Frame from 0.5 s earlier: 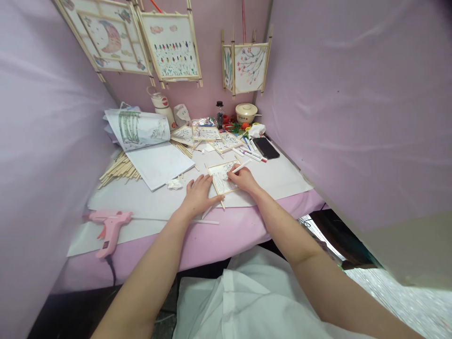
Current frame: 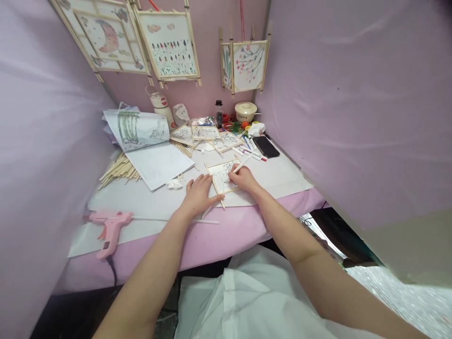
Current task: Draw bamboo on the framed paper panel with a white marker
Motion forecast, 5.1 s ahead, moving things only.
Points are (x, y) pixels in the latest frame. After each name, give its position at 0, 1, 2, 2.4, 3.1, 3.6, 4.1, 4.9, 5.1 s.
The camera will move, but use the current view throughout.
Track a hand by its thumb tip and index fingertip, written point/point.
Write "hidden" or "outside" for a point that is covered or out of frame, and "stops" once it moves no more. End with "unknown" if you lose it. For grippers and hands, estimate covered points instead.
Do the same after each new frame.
white marker: (241, 165) (241, 166) (241, 166) (242, 165) (242, 165) (242, 164) (258, 158) (246, 165) (246, 165)
right hand: (231, 175)/(232, 176) (231, 174)/(231, 176) (231, 173)/(232, 175) (233, 173)/(234, 175) (234, 173)/(237, 176) (233, 175)/(237, 177) (244, 166)/(247, 168) (236, 172)/(236, 175) (236, 172)/(237, 175)

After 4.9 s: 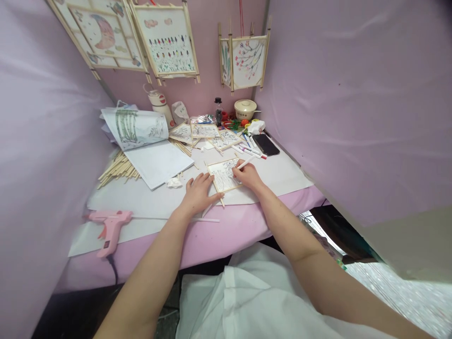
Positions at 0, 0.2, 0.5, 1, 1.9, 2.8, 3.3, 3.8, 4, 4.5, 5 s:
white marker: (245, 163) (245, 163) (246, 162) (246, 161) (247, 161) (246, 159) (245, 160) (247, 162) (251, 161) (237, 160) (234, 164)
right hand: (235, 170)/(236, 173) (235, 171)/(236, 173) (236, 171)/(237, 174) (237, 172)/(239, 174) (238, 169)/(239, 172) (238, 172)/(241, 174) (237, 174)/(240, 175) (238, 169)/(240, 171) (236, 164)/(237, 168) (225, 159)/(220, 166) (225, 169)/(226, 173)

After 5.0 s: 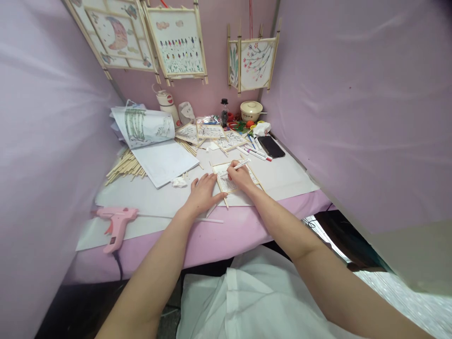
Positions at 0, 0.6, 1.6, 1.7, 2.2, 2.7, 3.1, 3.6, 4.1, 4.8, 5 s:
white marker: (239, 165) (239, 166) (250, 164) (253, 167) (267, 154) (250, 166) (249, 168) (252, 169) (256, 170) stops
stick-framed paper panel with bamboo drawing: (232, 179) (232, 179) (232, 179) (234, 175) (232, 152) (217, 147) (216, 149) stops
left hand: (225, 193)/(219, 176) (225, 193)/(220, 176) (225, 193)/(220, 176) (225, 193)/(220, 176) (215, 180)/(208, 161) (200, 173)/(202, 168) (200, 175)/(202, 174) stops
right hand: (231, 169)/(231, 174) (230, 171)/(231, 176) (244, 158)/(242, 156) (247, 162)/(247, 162) (253, 152)/(260, 150) (237, 161)/(243, 161) (237, 163)/(242, 164) (238, 163)/(244, 164) stops

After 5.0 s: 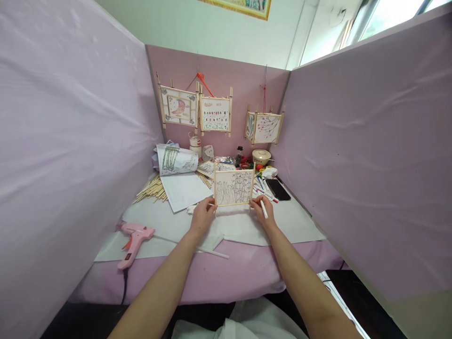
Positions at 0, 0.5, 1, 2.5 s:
left hand: (215, 206)/(217, 204) (215, 206)/(217, 203) (215, 207)/(215, 193) (225, 213)/(224, 204)

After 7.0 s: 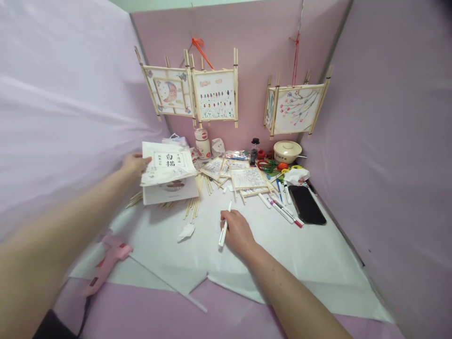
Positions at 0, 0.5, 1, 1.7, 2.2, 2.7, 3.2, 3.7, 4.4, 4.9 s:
stick-framed paper panel with bamboo drawing: (248, 178) (248, 178) (248, 178) (248, 178) (248, 178) (248, 177) (263, 185) (231, 208) (228, 201) (229, 200)
drawing reference book: hidden (174, 149) (178, 151) (185, 155) stops
stick-framed paper panel with line sketch: (252, 190) (252, 190) (252, 190) (252, 190) (252, 190) (250, 188) (265, 203) (231, 214) (229, 207) (230, 219)
right hand: (225, 224)/(221, 223) (225, 224)/(220, 223) (225, 223)/(220, 221) (252, 210)/(247, 193) (284, 185)/(281, 180) (256, 169)/(260, 170) (278, 184)/(277, 184) (251, 213)/(254, 208) (254, 208)/(251, 205) (254, 206)/(252, 206)

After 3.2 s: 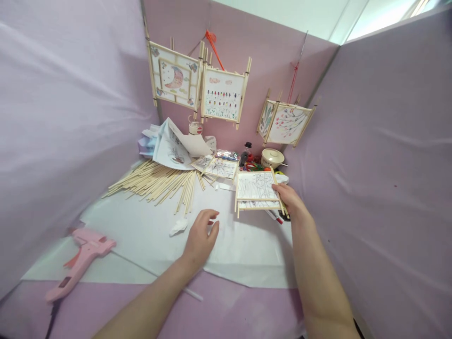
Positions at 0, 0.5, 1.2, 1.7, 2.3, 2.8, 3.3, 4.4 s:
stick-framed paper panel with bamboo drawing: (256, 186) (230, 203) (227, 197) (228, 196) (227, 196) (227, 196) (229, 196) (231, 196)
stick-framed paper panel with line sketch: (257, 202) (232, 208) (229, 203) (228, 214) (229, 201) hidden hidden hidden
left hand: (217, 222)/(219, 216) (212, 210)/(211, 203) (205, 207)/(208, 201) (206, 208)/(209, 206) (206, 206)/(208, 203) (207, 208)/(210, 205) (207, 207)/(207, 199) (210, 214)/(210, 208)
right hand: (268, 186)/(267, 186) (251, 209)/(251, 204) (252, 205)/(246, 202) (251, 203)/(247, 203) (252, 205)/(246, 203) (251, 205)/(244, 202) (254, 204)/(247, 198) (250, 209)/(246, 204)

